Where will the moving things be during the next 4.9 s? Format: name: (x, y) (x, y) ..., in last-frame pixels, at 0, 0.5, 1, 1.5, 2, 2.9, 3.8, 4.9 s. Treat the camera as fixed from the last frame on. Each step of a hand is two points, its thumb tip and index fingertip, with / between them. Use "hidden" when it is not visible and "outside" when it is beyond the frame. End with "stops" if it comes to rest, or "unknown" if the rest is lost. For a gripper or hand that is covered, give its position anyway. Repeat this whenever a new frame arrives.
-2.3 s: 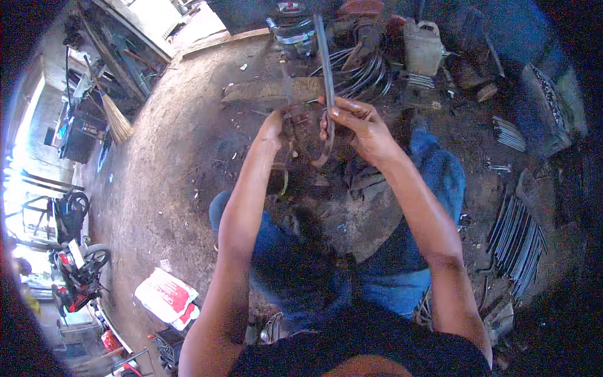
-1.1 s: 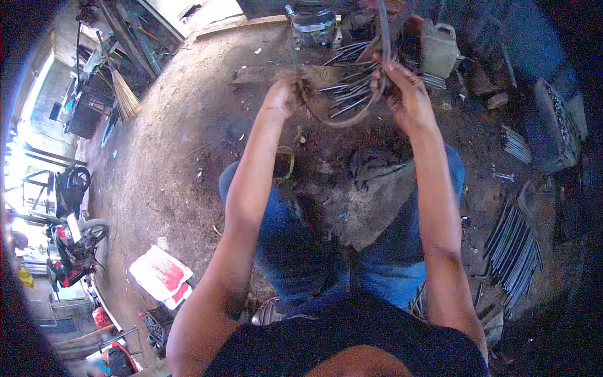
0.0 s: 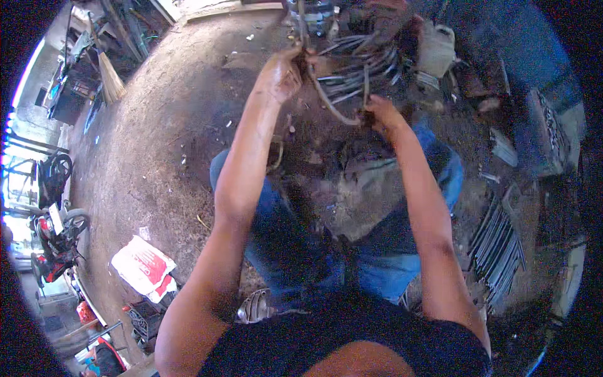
U-shaped metal rod: (337, 115) (294, 105) (304, 122) (283, 119) (285, 104) (356, 100) (352, 107) (346, 107)
dark rag: (366, 162) (366, 162) (366, 162) (355, 149) (366, 150) (352, 124) (351, 132) (337, 136)
left hand: (300, 44)/(306, 41) (290, 57)/(294, 57) (296, 60)/(304, 62) (276, 69)/(286, 71) (283, 61)/(291, 65) (351, 108)/(353, 120) (348, 117)/(345, 124) (344, 115)/(341, 122)
right hand: (362, 104)/(359, 98) (396, 100)/(394, 93) (396, 127)/(394, 129) (361, 135)/(362, 128) (388, 124)/(387, 118) (374, 65)/(387, 60) (368, 70)/(369, 84) (353, 95)/(352, 86)

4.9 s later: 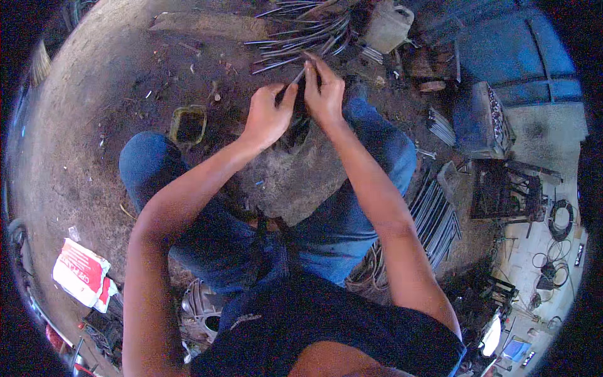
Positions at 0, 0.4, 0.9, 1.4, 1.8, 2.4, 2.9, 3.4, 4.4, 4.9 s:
U-shaped metal rod: (299, 78) (303, 78) (304, 84) hidden hidden hidden hidden (250, 17) (300, 86) (306, 86)
dark rag: (300, 118) (305, 116) (306, 116) (272, 127) (257, 125) (249, 124) (218, 123) (300, 96) (305, 125) (307, 122)
left hand: (295, 87)/(289, 95) (297, 90)/(293, 98) (299, 93)/(292, 100) (171, 0)/(183, 16) (106, 19)/(121, 25) (100, 27)/(112, 45) (103, 30)/(117, 40) (236, 38)/(242, 49) (296, 95)/(285, 103) (296, 97)/(284, 106)
right hand: (309, 65)/(308, 55) (318, 63)/(316, 54) (314, 77)/(313, 66) (268, 101)/(266, 96) (196, 126)/(196, 122) (198, 127)/(199, 127) (203, 100)/(201, 101) (315, 45)/(310, 40) (311, 81)/(312, 76) (325, 75)/(326, 69)

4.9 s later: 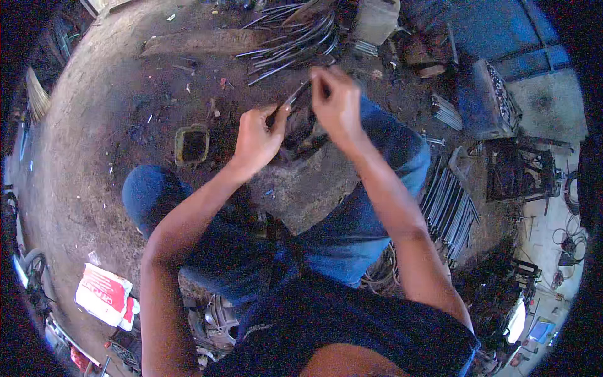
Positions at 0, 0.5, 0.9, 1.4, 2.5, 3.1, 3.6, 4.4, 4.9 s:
U-shaped metal rod: (297, 94) (283, 76) (300, 85) (294, 89) (277, 75) (301, 101) (287, 108) (291, 103) (292, 100)
dark rag: (303, 130) (315, 110) (306, 105) (301, 110) (281, 130) (306, 131) (292, 144) (302, 131) (303, 131)
left hand: (287, 107)/(278, 117) (272, 94)/(277, 106) (288, 107)/(288, 118) (283, 113)/(282, 121) (267, 97)/(273, 109) (296, 119)/(292, 126) (283, 121)/(280, 127) (284, 116)/(276, 125) (283, 116)/(276, 121)
right hand: (313, 80)/(313, 74) (353, 65)/(347, 64) (327, 68)/(320, 63) (306, 85)/(307, 77) (275, 107)/(274, 109) (321, 66)/(311, 78) (299, 85)/(296, 95) (307, 82)/(306, 74) (303, 81)/(302, 74)

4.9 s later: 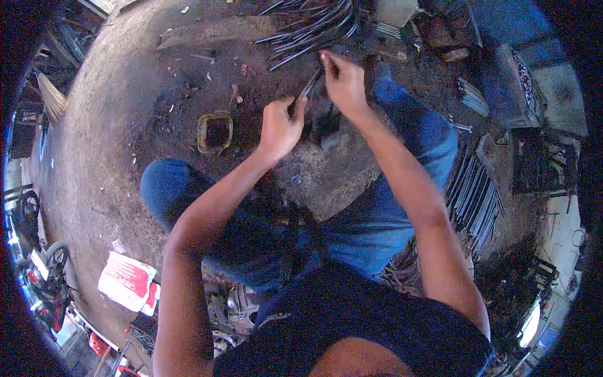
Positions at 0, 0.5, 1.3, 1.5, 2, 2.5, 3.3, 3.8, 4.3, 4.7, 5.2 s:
U-shaped metal rod: (310, 87) (309, 86) (291, 90) (304, 82) (312, 81) (295, 92) (293, 103) (311, 89) (321, 79) (297, 89) (314, 81)
dark rag: (323, 118) (322, 112) (305, 125) (322, 112) (333, 103) (312, 125) (300, 133) (327, 127) (336, 111) (310, 135) (329, 124)
left hand: (302, 103)/(295, 109) (302, 102)/(295, 111) (290, 92)/(286, 105) (291, 100)/(287, 111) (294, 101)/(288, 113) (291, 103)/(288, 118) (293, 105)/(291, 122) (296, 105)/(297, 122) (303, 105)/(306, 119) (296, 98)/(299, 113) (299, 102)/(301, 115)
right hand: (319, 66)/(319, 59) (317, 67)/(317, 57) (312, 74)/(309, 63) (326, 56)/(324, 45) (332, 48)/(331, 42) (320, 65)/(317, 56) (314, 78)/(312, 69) (335, 57)/(333, 50) (344, 39)/(339, 37) (311, 74)/(307, 67) (329, 53)/(325, 46)

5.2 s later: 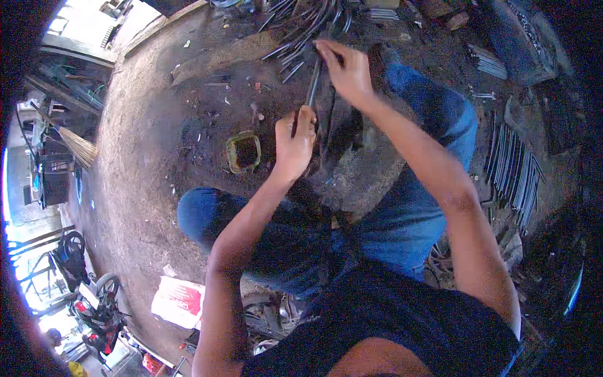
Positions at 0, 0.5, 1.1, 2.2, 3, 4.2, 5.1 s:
U-shaped metal rod: (313, 87) (315, 86) (302, 91) (303, 106) (291, 100) (300, 94) (297, 96)
dark rag: (339, 124) (331, 124) (329, 124) (327, 134) (348, 120) (329, 132) (328, 138)
left hand: (304, 110)/(310, 122) (308, 106)/(317, 125) (297, 109)/(302, 124) (296, 109)/(301, 127) (287, 104)/(296, 125) (289, 109)/(297, 124) (286, 106)/(292, 117)
right hand: (319, 56)/(314, 50) (318, 54)/(315, 49) (310, 65)/(306, 59) (312, 82)/(312, 79) (299, 87)/(297, 82) (308, 65)/(306, 60) (303, 78)/(300, 72)

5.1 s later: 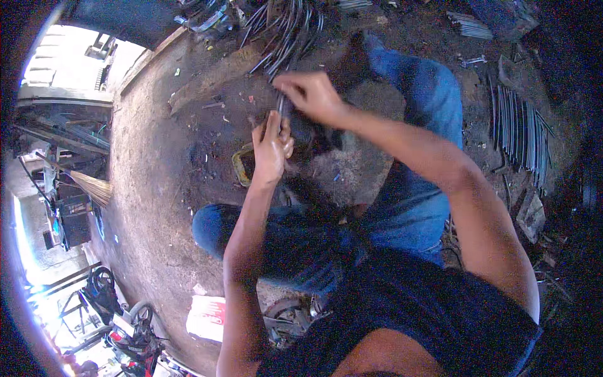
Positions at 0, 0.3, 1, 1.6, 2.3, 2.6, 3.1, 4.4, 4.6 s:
U-shaped metal rod: (281, 102) (282, 99) (297, 98) (289, 102) (280, 101) (283, 99) (279, 119) (291, 95) (290, 99)
dark rag: (318, 135) (315, 126) (333, 113) (321, 118) (306, 114) (312, 111) (311, 146) (332, 96) (325, 101)
left hand: (272, 113)/(281, 122) (275, 113)/(286, 128) (282, 116)/(295, 132) (277, 119)/(289, 135) (273, 118)/(285, 133) (272, 117)/(284, 132) (273, 121)/(284, 135) (279, 120)/(288, 132) (280, 120)/(290, 134)
right hand: (282, 83)/(279, 78) (282, 81)/(282, 75) (300, 59)/(301, 55) (293, 75)/(292, 69) (288, 60)/(288, 56) (284, 78)/(283, 71) (284, 90)/(282, 83) (287, 88)/(284, 81) (295, 60)/(294, 54)

